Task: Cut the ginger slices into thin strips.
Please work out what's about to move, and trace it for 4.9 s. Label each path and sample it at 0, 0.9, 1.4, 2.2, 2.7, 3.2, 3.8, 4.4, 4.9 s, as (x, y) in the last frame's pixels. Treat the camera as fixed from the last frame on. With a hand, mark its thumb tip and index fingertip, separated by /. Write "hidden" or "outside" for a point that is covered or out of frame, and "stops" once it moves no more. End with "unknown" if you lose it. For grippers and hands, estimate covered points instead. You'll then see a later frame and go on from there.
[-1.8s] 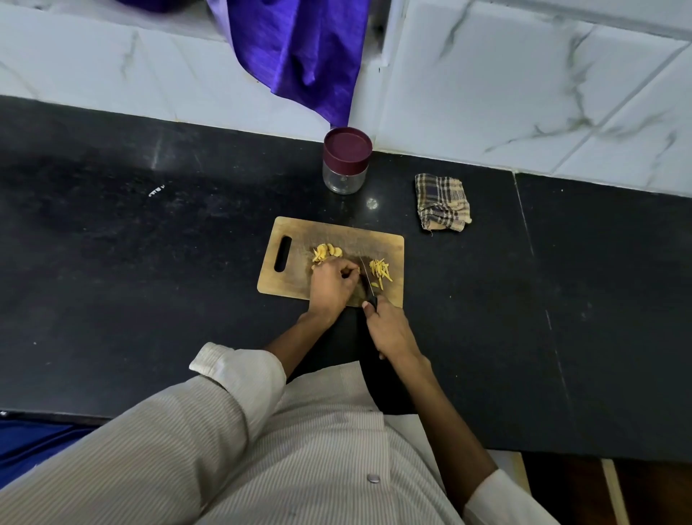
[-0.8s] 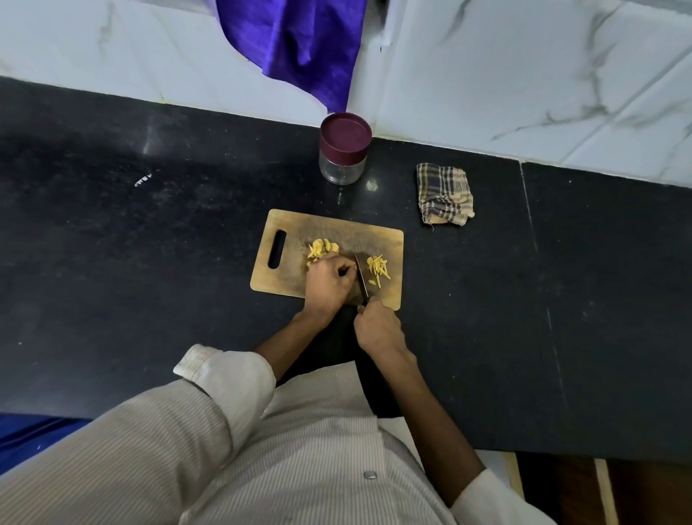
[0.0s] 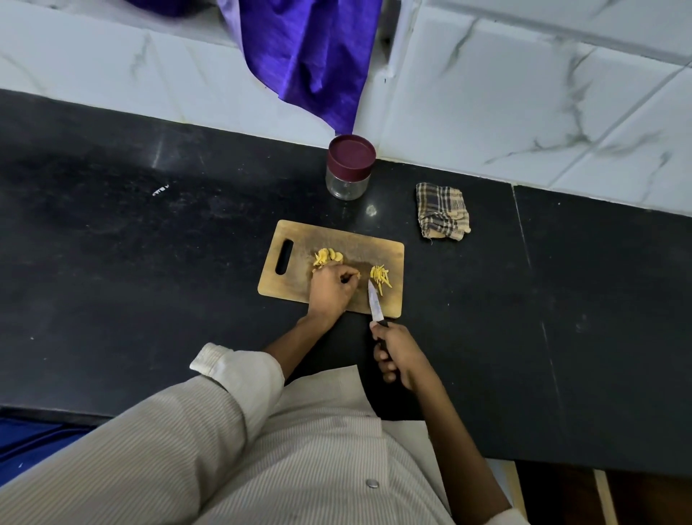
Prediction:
small black-handled knife: (377, 314) (369, 296) (367, 294) (378, 303) (368, 295) (368, 297) (369, 294) (365, 294) (374, 298)
right hand: (374, 326)/(376, 338) (361, 307)/(364, 315) (364, 308)/(368, 315) (371, 314)/(375, 321) (362, 309)/(366, 316) (362, 308)/(363, 318) (360, 304)/(362, 314) (365, 311)/(368, 314) (365, 310)/(366, 316)

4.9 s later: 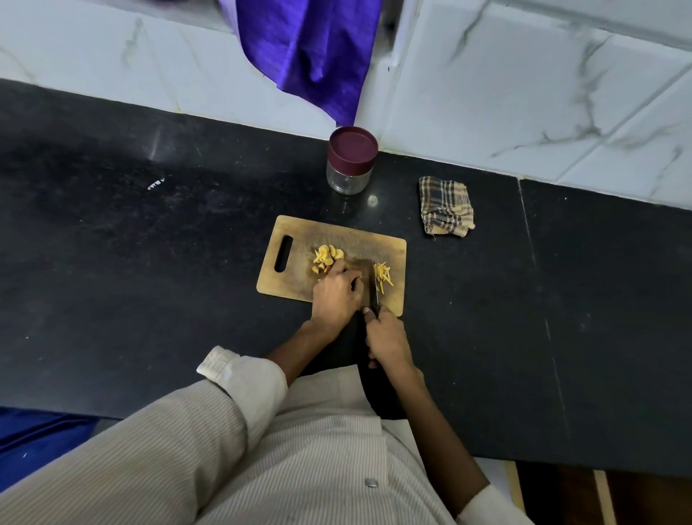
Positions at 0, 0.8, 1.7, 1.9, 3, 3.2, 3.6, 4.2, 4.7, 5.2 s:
small black-handled knife: (375, 297) (378, 300) (378, 305) (390, 303) (371, 277) (378, 280) (379, 282) (370, 291) (365, 290) (364, 297)
left hand: (356, 278)/(357, 277) (344, 287)/(345, 286) (343, 284)/(346, 282) (345, 286)/(347, 284) (344, 277)/(343, 272) (358, 263)/(362, 258) (351, 277)/(355, 273) (348, 271)/(350, 264) stops
right hand: (367, 308)/(368, 315) (370, 313)/(373, 323) (382, 315)/(378, 339) (392, 312)/(387, 335) (374, 282)/(365, 303) (381, 288)/(369, 306) (383, 293)/(373, 310) (367, 300)/(367, 310) (365, 302)/(368, 311) (361, 311)/(367, 317)

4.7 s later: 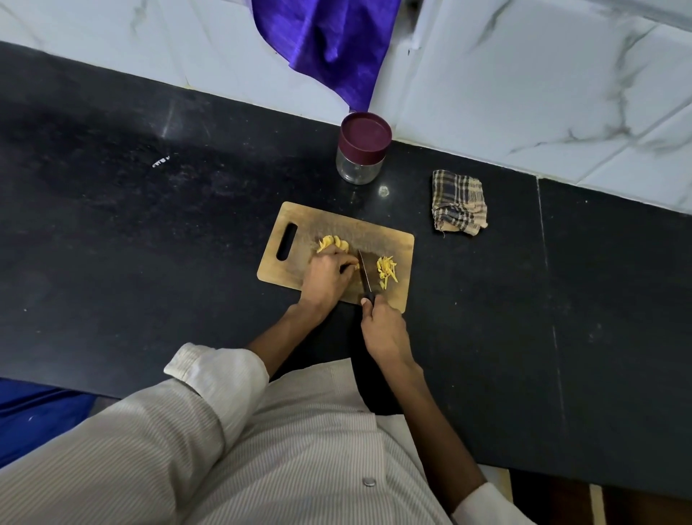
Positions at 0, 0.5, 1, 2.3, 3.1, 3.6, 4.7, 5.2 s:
small black-handled knife: (367, 285) (365, 292) (375, 286) (380, 293) (366, 287) (365, 290) (363, 289) (372, 293)

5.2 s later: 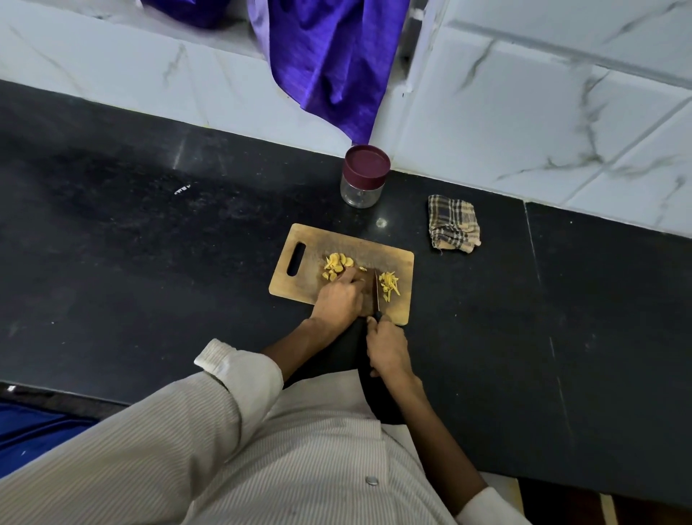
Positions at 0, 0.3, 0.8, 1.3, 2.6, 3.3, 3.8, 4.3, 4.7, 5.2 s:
small black-handled knife: (377, 304) (380, 303) (378, 299) (388, 299) (373, 316) (376, 286) (379, 286) (379, 286) (382, 286) (385, 302)
ginger slice: hidden hidden hidden hidden (333, 276) (333, 276) (333, 279) (333, 280) (342, 271) (359, 283)
left hand: (358, 289)/(361, 284) (349, 284)/(357, 277) (352, 288)/(352, 285) (352, 287)/(353, 283) (317, 265)/(322, 261) (333, 276)/(332, 265) (334, 280)/(332, 272) (334, 281)/(331, 275) (342, 272)/(342, 262) (356, 283)/(356, 270)
right hand: (371, 316)/(372, 328) (374, 314)/(375, 322) (372, 309)/(373, 320) (382, 306)/(378, 318) (369, 325)/(367, 335) (370, 296)/(371, 306) (371, 294)/(372, 305) (370, 294)/(371, 305) (373, 297)/(372, 303) (379, 310)/(378, 311)

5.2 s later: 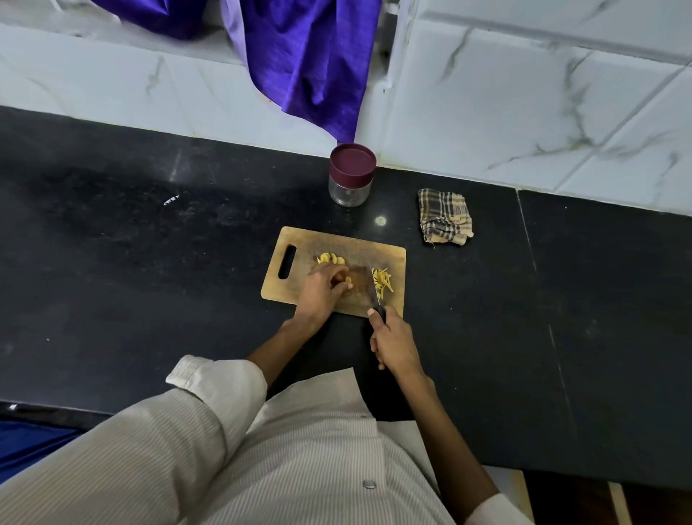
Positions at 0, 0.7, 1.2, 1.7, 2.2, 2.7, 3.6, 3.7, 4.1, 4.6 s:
small black-handled knife: (376, 300) (365, 299) (361, 301) (361, 299) (359, 306) (374, 304) (373, 310) (370, 306) (362, 301) (358, 304)
right hand: (371, 309)/(371, 310) (359, 310)/(361, 313) (358, 312)/(362, 316) (359, 312)/(364, 317) (360, 320)/(365, 325) (370, 315)/(375, 319) (371, 323)/(369, 337) (365, 315)/(363, 329) (357, 310)/(359, 321) (356, 319)/(364, 321)

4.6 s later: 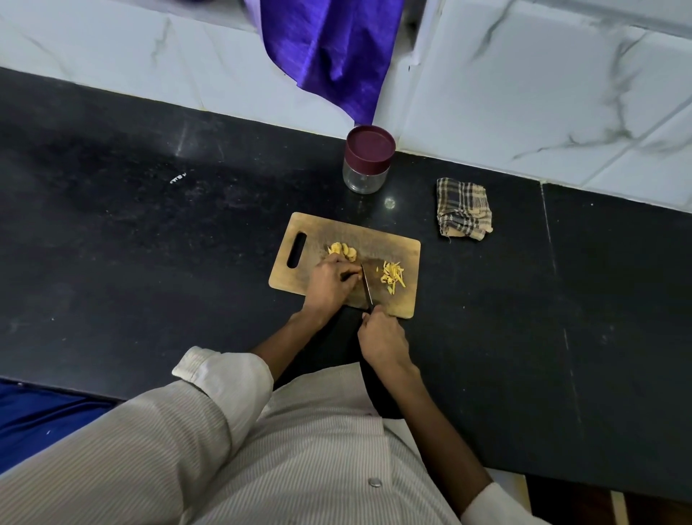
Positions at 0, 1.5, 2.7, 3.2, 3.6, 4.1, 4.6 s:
small black-handled knife: (369, 298) (375, 300) (370, 300) (382, 305) (375, 301) stops

